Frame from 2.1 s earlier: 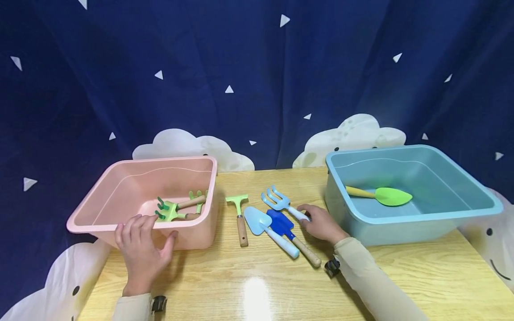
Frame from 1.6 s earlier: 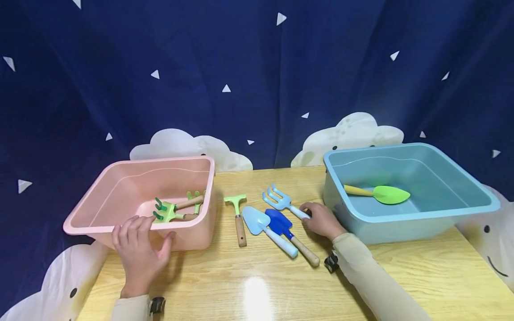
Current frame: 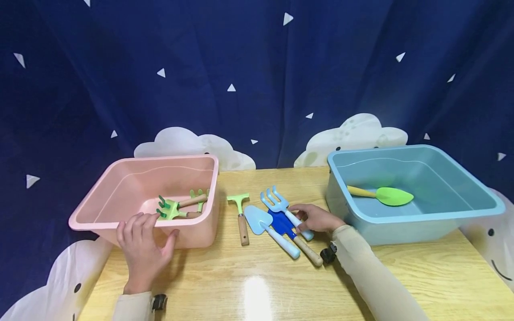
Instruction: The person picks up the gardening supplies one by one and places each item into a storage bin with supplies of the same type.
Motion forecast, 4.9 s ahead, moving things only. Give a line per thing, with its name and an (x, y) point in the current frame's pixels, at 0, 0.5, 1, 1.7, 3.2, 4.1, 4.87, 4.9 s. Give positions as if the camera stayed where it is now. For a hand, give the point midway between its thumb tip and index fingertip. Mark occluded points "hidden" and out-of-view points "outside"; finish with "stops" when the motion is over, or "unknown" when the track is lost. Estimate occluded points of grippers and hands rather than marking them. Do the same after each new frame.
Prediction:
light blue hand fork: (287, 213) (287, 213) (288, 208) (283, 189) (260, 172) (208, 170) (179, 169) (179, 170)
right hand: (294, 219) (294, 220) (295, 214) (290, 198) (269, 184) (222, 179) (194, 177) (193, 178)

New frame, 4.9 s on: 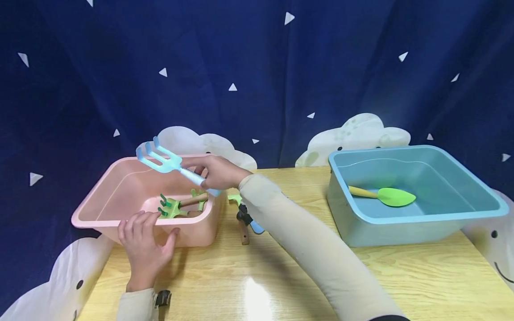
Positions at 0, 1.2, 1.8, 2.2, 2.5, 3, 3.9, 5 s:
light blue hand fork: (180, 169) (173, 167) (167, 166) (182, 199) stops
right hand: (194, 177) (189, 176) (184, 172) (210, 163) (230, 167) (239, 184) (240, 211) (244, 216)

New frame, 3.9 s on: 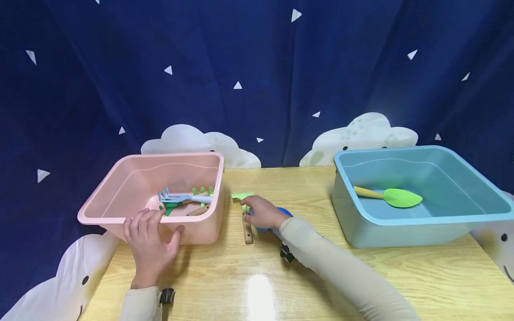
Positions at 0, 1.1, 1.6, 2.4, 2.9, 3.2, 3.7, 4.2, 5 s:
small green rake with wooden handle: (246, 218) (247, 215) (255, 209) (255, 211) (256, 209) stops
right hand: (244, 210) (248, 215) (258, 212) (257, 208) (257, 208) (259, 208) (263, 211) stops

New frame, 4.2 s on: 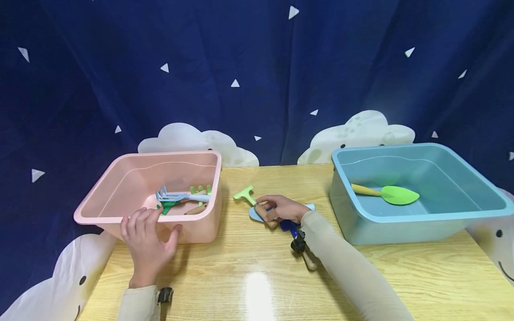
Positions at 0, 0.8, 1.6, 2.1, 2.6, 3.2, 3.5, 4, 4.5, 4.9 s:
small green rake with wooden handle: (258, 207) (258, 207) (257, 209) (257, 209) (257, 197) (251, 168) (247, 159) (232, 160) (220, 156) (197, 158)
right hand: (263, 209) (264, 207) (263, 211) (264, 212) (263, 202) (259, 174) (255, 164) (241, 165) (229, 161) (206, 163)

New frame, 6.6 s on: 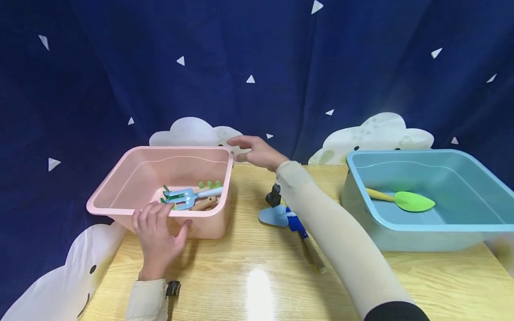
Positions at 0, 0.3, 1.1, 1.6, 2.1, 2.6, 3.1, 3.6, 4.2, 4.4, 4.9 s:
left hand: (182, 211) (182, 212) (182, 212) (183, 212) (187, 207) (258, 199) (275, 199) (295, 196) (323, 200) (320, 204) (335, 225)
right hand: (234, 151) (243, 153) (278, 181) (287, 183) (292, 187) (298, 202) (310, 209) (373, 209) (457, 214) (463, 221) (447, 228)

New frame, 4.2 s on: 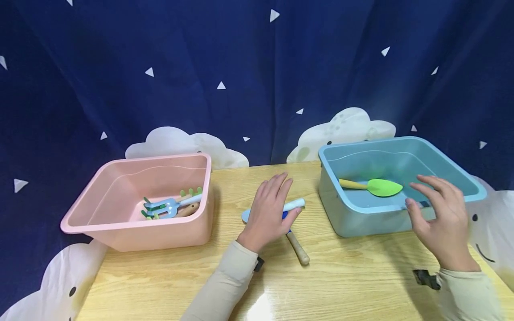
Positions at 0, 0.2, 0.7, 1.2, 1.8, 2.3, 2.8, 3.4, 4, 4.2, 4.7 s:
light blue trowel: (273, 210) (273, 210) (273, 210) (273, 210) (273, 210) (272, 209) (268, 205) (259, 203) stops
left hand: (297, 194) (296, 198) (311, 216) (296, 220) (289, 223) (279, 221) (274, 210) (267, 204) (261, 212) (258, 213) (255, 216)
right hand: (411, 193) (418, 199) (407, 207) stops

